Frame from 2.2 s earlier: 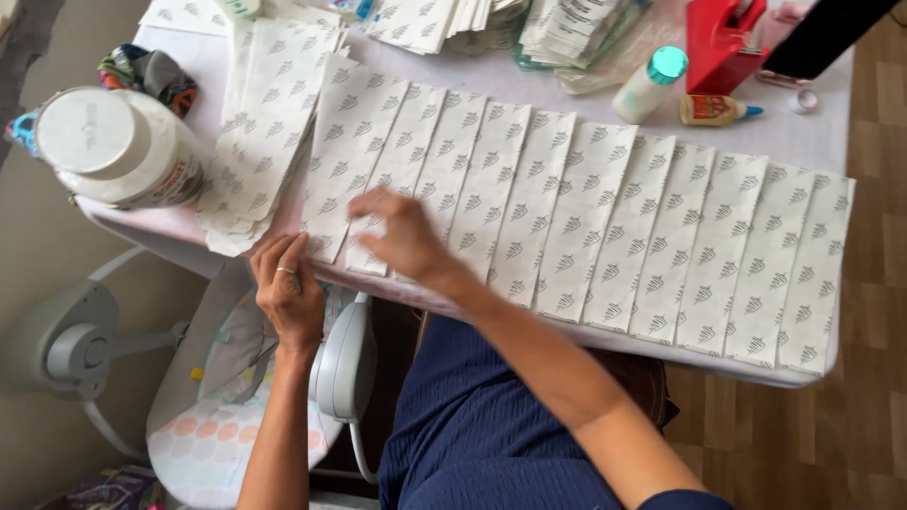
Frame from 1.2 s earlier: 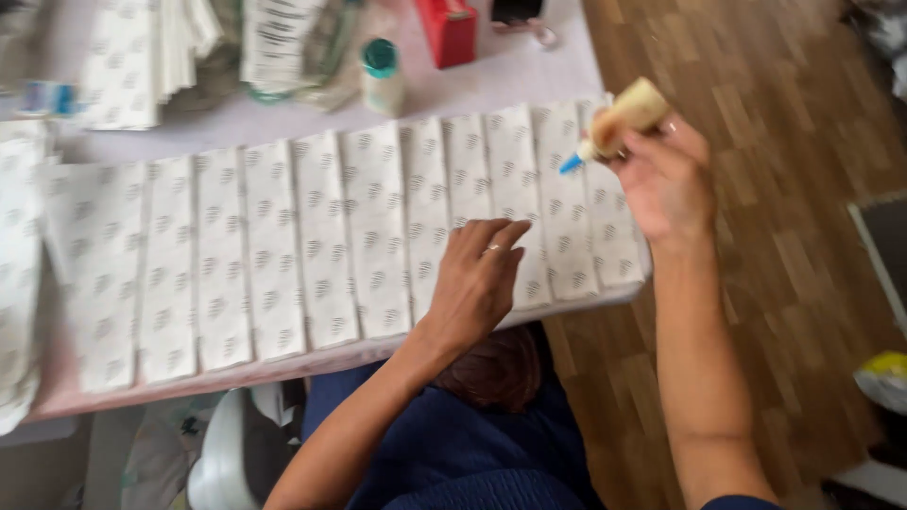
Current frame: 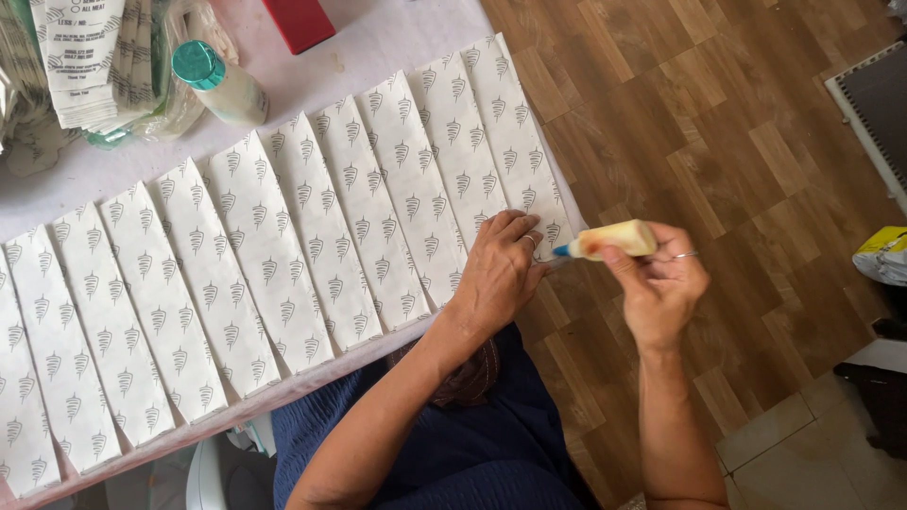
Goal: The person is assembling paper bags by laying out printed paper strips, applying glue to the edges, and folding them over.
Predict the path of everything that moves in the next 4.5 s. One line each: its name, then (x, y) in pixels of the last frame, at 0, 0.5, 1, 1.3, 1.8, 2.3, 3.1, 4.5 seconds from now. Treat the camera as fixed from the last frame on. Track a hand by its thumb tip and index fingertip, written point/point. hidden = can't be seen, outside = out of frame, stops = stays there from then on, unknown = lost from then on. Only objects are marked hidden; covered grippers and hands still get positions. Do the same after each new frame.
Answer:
small yellowish glue bottle with blue nozzle: (612, 241) (601, 246) (622, 241) (617, 244) (630, 237) (640, 236) (536, 272) (518, 273)
left hand: (548, 266)/(539, 236) (553, 267)/(538, 237) (543, 246)/(539, 238) (524, 241)/(537, 237) (522, 241)/(537, 240) (522, 241)/(537, 236) (496, 295)/(486, 263) (443, 306)/(436, 288)
right hand: (613, 248)/(638, 229) (606, 252)/(630, 234) (624, 250)/(653, 233) (615, 250)/(641, 235) (630, 243)/(657, 229) (640, 239)/(666, 229) (542, 278)/(562, 257) (528, 278)/(547, 256)

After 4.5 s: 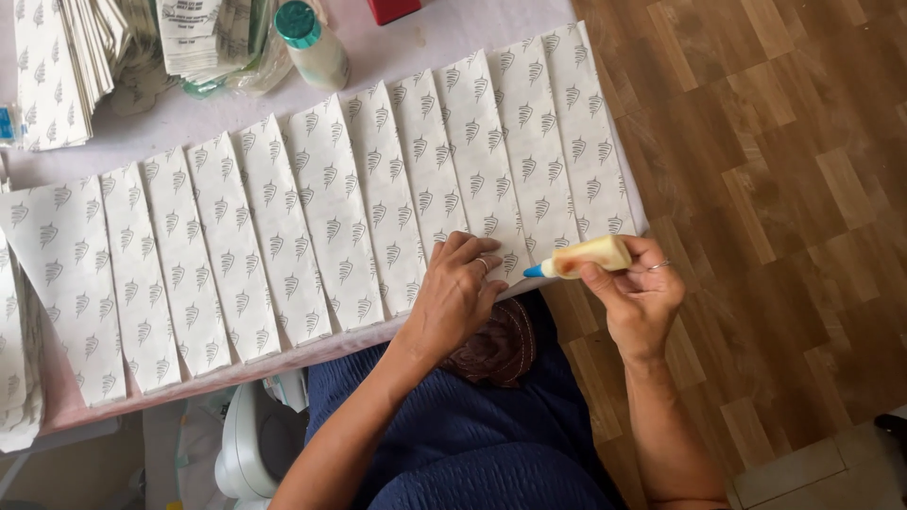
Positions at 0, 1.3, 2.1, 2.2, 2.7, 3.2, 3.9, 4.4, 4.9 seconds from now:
small yellowish glue bottle with blue nozzle: (588, 256) (594, 260) (484, 282) (501, 278) (486, 278) (501, 272) (448, 288) (420, 299) (450, 288)
left hand: (502, 282)/(498, 265) (480, 266)/(499, 267) (454, 309)/(445, 282) (453, 304)/(446, 282) (436, 284)/(446, 280) (398, 300)/(395, 293) (400, 317)/(392, 299) (375, 305)/(393, 303) (338, 312)/(347, 306)
right hand: (594, 265)/(615, 245) (600, 269)/(624, 247) (484, 291)/(492, 272) (508, 285)/(517, 265) (494, 287)/(506, 266) (502, 283)/(519, 258) (447, 299)/(453, 277) (426, 307)/(429, 287) (452, 297)/(465, 272)

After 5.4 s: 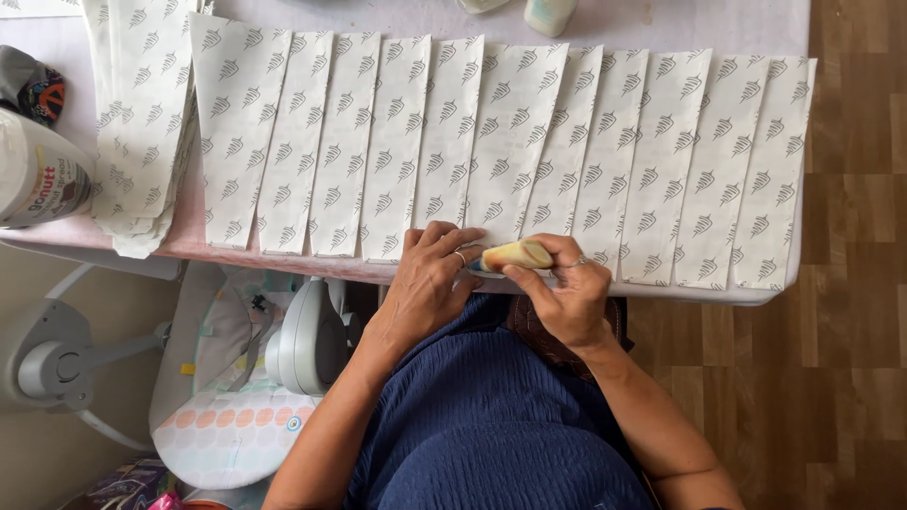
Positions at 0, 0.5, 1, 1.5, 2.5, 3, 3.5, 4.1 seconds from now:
small yellowish glue bottle with blue nozzle: (516, 255) (555, 260) (561, 266) (487, 253) (451, 253) (458, 245) (379, 245) (397, 248)
left hand: (480, 281)/(484, 254) (482, 263)/(484, 254) (459, 255)/(483, 255) (428, 267)/(430, 247) (410, 259)/(429, 248) (376, 252)/(379, 242) (365, 277)/(375, 246) (366, 265)/(376, 247)
right hand: (518, 266)/(531, 246) (552, 269)/(564, 249) (567, 274)/(581, 255) (487, 262)/(499, 243) (461, 259)/(472, 242) (453, 256)/(467, 233) (384, 252)/(393, 233) (403, 253)/(414, 235)

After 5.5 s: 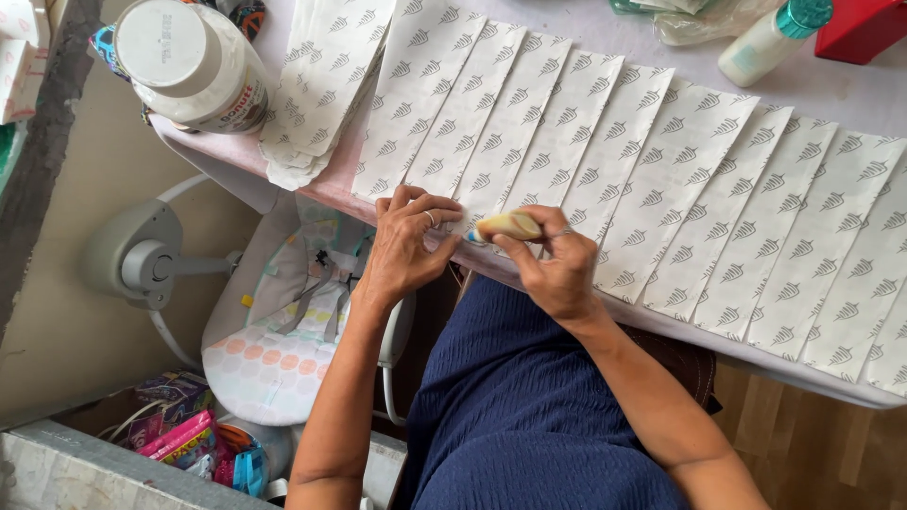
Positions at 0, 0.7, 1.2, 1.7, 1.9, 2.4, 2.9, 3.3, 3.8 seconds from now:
small yellowish glue bottle with blue nozzle: (507, 227) (515, 229) (471, 210) (434, 201) (464, 208) (438, 204) (437, 196) (398, 184) (400, 180)
left hand: (456, 241)/(463, 225) (451, 230)/(462, 224) (413, 218)/(414, 209) (400, 233)/(410, 211) (409, 227)/(413, 211) (402, 222)/(413, 210) (359, 191)/(362, 189) (355, 204)/(362, 188) (355, 203)/(360, 186)
right hand: (507, 233)/(522, 219) (517, 235)/(532, 219) (475, 219)/(489, 203) (434, 209)/(447, 191) (466, 215)/(477, 199) (441, 212)/(454, 194) (440, 204)/(456, 186) (399, 190)/(411, 174) (398, 185)/(407, 169)

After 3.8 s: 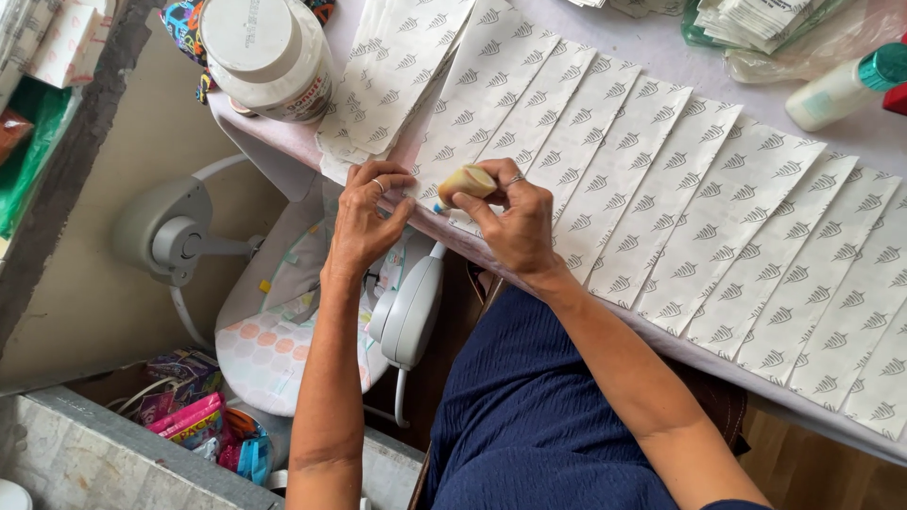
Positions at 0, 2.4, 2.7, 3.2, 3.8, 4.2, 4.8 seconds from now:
small yellowish glue bottle with blue nozzle: (466, 186) outside stops
right hand: (460, 191)/(472, 175) outside outside outside outside outside outside

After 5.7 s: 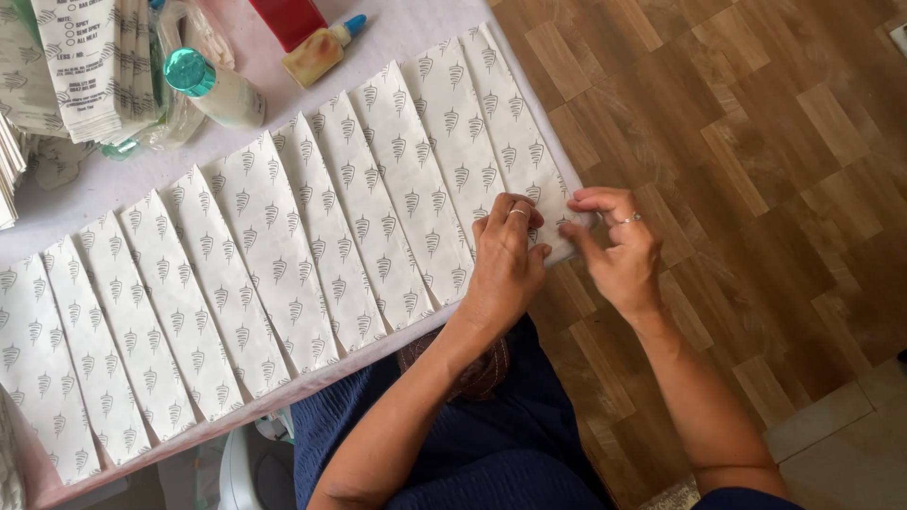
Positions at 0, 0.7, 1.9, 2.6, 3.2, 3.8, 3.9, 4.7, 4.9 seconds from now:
left hand: (545, 252)/(541, 232) (547, 254)/(540, 233) (479, 363)/(470, 344) (441, 350)/(438, 338) (437, 357)/(435, 358) (574, 286)/(574, 229) (592, 247)/(595, 201) (587, 220)/(589, 186) (587, 217)/(589, 186)
right hand: (559, 226)/(580, 204) (570, 219)/(580, 209) (502, 342)/(513, 330) (478, 343)/(487, 345) (490, 346)/(487, 350) (575, 300)/(611, 254) (562, 300)/(596, 257) (545, 303)/(554, 265) (570, 297)/(571, 270)

